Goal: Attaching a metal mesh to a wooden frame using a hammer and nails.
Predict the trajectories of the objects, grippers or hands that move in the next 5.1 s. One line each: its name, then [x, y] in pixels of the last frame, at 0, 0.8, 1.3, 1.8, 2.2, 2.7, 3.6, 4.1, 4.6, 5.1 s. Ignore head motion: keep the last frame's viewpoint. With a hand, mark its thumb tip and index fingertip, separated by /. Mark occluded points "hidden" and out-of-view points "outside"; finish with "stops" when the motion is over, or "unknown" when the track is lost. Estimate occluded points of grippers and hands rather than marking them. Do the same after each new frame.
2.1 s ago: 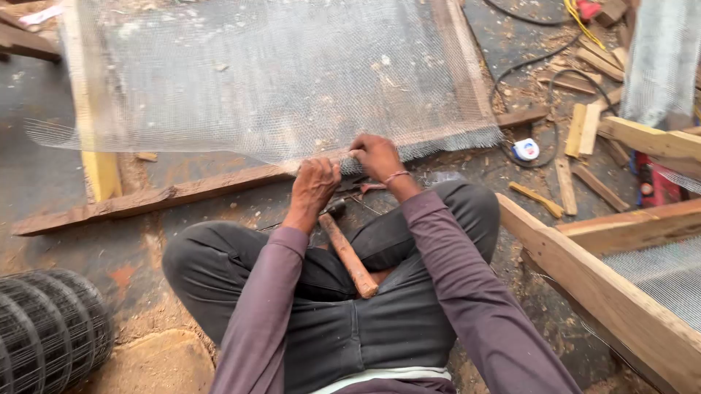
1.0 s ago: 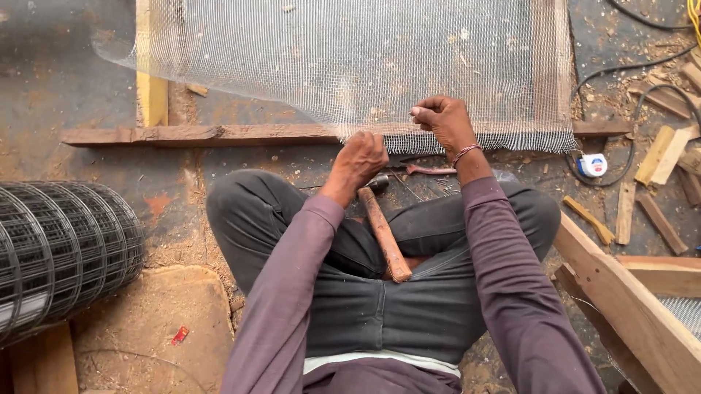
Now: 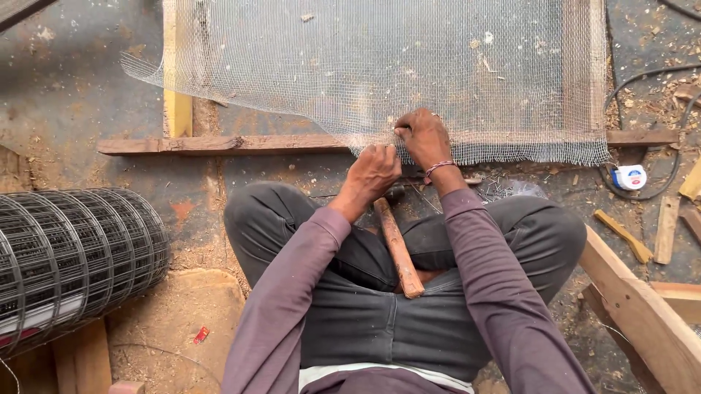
fine silver metal mesh sheet: [389, 72] [394, 59] [379, 39] [375, 41] [381, 38] [355, 18] [359, 17] [359, 16] [359, 13] [358, 10]
left hand: [392, 163]/[385, 168] [389, 169]/[384, 171] [389, 166]/[377, 166] [387, 141]/[371, 135] [390, 132]/[383, 131] [382, 124]/[380, 127] [392, 111]/[389, 107] [403, 130]/[394, 114] [396, 116]/[393, 110] [387, 109]/[390, 110]
right hand: [396, 129]/[399, 128] [392, 131]/[393, 128] [386, 132]/[391, 131] [385, 139]/[386, 133] [390, 133]/[389, 126] [390, 129]/[386, 119] [395, 158]/[401, 136] [389, 161]/[397, 130] [391, 160]/[398, 138] [391, 154]/[396, 133]

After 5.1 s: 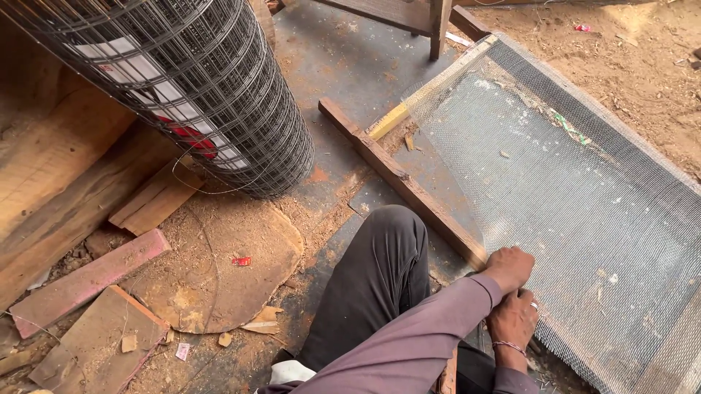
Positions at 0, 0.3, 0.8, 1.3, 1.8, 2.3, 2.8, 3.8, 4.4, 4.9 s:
fine silver metal mesh sheet: [570, 201] [569, 203] [565, 205] [561, 207] [564, 216] [547, 225] [536, 225] [544, 225] [549, 231] [564, 230]
left hand: [520, 266]/[519, 269] [521, 272]/[525, 269] [523, 283]/[524, 278] [517, 273]/[525, 273] [518, 275]/[522, 277] [507, 276]/[517, 282] [509, 279]/[515, 282] [513, 286]/[517, 286] [508, 284]/[515, 282] [509, 280]/[517, 280]
right hand: [493, 295]/[511, 287] [493, 297]/[510, 291] [493, 293]/[511, 289] [501, 297]/[507, 299] [505, 310]/[508, 307] [506, 303]/[500, 299] [501, 303]/[501, 304] [500, 309]/[499, 307] [496, 309]/[498, 309] [495, 309]/[503, 302]

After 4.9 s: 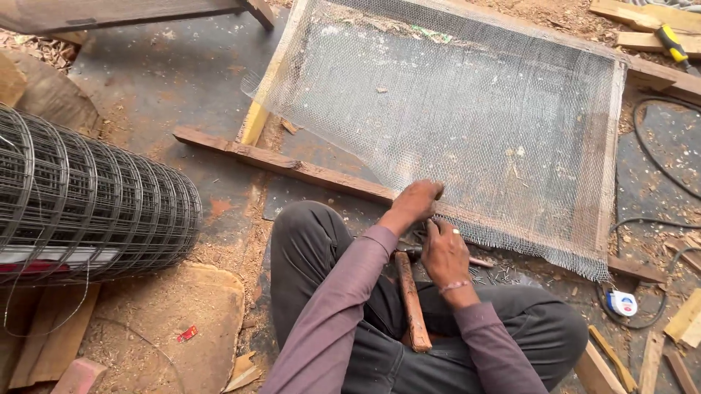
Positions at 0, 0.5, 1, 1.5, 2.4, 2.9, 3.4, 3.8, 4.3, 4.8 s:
wooden-handled hammer: [411, 298] [414, 301] [425, 299] [433, 314] [401, 267] [415, 311] [415, 311] [415, 308] [448, 324] [461, 246]
fine silver metal mesh sheet: [447, 131] [446, 131] [445, 133] [435, 139] stops
left hand: [431, 199]/[437, 195] [433, 198]/[437, 196] [428, 201]/[431, 196] [430, 204]/[427, 199] [433, 210]/[431, 206] stops
right hand: [428, 236]/[431, 226] [392, 274]/[417, 263] [404, 283]/[415, 260] [413, 291]/[418, 276] [417, 244]/[413, 239] [439, 221]/[414, 222] [427, 227]/[420, 230] [402, 277]/[427, 263] [433, 304]/[439, 278] [449, 268]/[466, 240]

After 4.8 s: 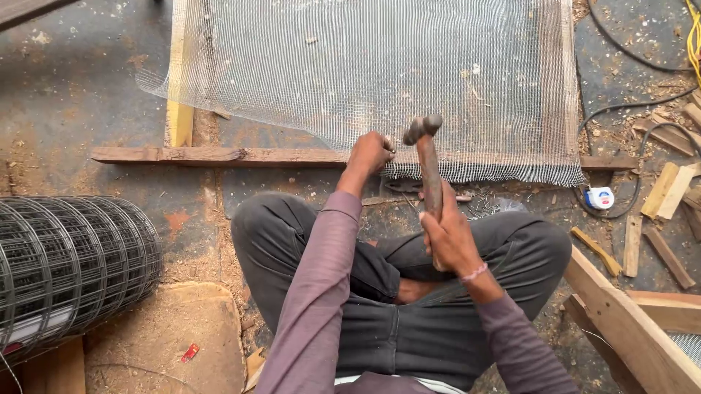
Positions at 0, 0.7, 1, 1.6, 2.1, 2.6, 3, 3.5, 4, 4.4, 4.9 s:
wooden-handled hammer: [430, 186] [421, 180] [423, 178] [422, 178] [410, 177] [418, 171] [428, 164] [427, 168] [423, 184] [432, 176] [416, 184]
left hand: [395, 155]/[392, 151] [394, 155]/[392, 152] [394, 155]/[391, 152] [387, 156]/[389, 150] [377, 154]/[371, 116] [374, 158]/[367, 115] [379, 158]/[373, 112] [377, 158]/[373, 112] [378, 141]/[358, 113] [374, 142]/[364, 124] [374, 138]/[365, 126]
right hand: [423, 215]/[434, 179] [422, 208]/[431, 173] [422, 210]/[432, 175] [423, 207]/[430, 178] [417, 202]/[424, 172] [420, 194]/[430, 169] [424, 203]/[432, 185] [419, 202]/[433, 169] [420, 201]/[425, 184] [422, 208]/[438, 180] [410, 215]/[424, 186]

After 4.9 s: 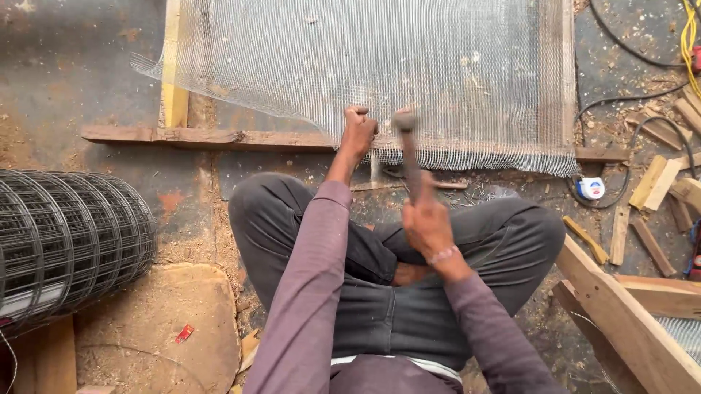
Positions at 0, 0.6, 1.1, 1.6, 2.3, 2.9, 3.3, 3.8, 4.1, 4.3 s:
wooden-handled hammer: [413, 170] [387, 206] [366, 203] stops
fine silver metal mesh sheet: [372, 69] [366, 69] [366, 69] [375, 86] [371, 80] [317, 39] [317, 33] [328, 35] [317, 33] [351, 63]
left hand: [371, 123]/[362, 111] [406, 98]/[402, 83] [337, 115]/[345, 104] [353, 107]/[351, 111] [352, 105]/[351, 112] [355, 106]/[358, 110] [347, 115]/[347, 118] [347, 111]/[348, 117] [349, 106]/[356, 97] [383, 120]/[382, 117]
right hand: [407, 200]/[422, 172] [396, 232]/[400, 209] [435, 184]/[438, 186] [446, 170]/[450, 171] [454, 163]/[457, 165] [446, 168]/[449, 170] [448, 171]/[454, 171] [439, 177]/[442, 178] [404, 182]/[412, 179] [403, 141]/[401, 144]

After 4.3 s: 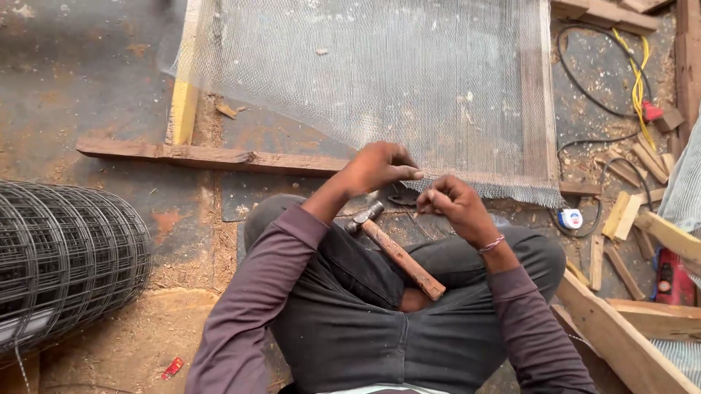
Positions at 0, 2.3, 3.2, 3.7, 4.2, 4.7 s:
fine silver metal mesh sheet: [372, 88] [372, 88] [372, 88] [380, 133] [394, 143] [396, 143]
left hand: [417, 177]/[414, 171] [398, 166]/[396, 158] [380, 179]/[379, 149] [342, 189]/[335, 185] [340, 193]/[343, 189] [328, 187]/[332, 182]
right hand: [432, 195]/[429, 198] [470, 372]/[469, 386] [419, 170]/[412, 163] [399, 182]/[396, 177] [383, 174]/[382, 171] [380, 202]/[376, 198]

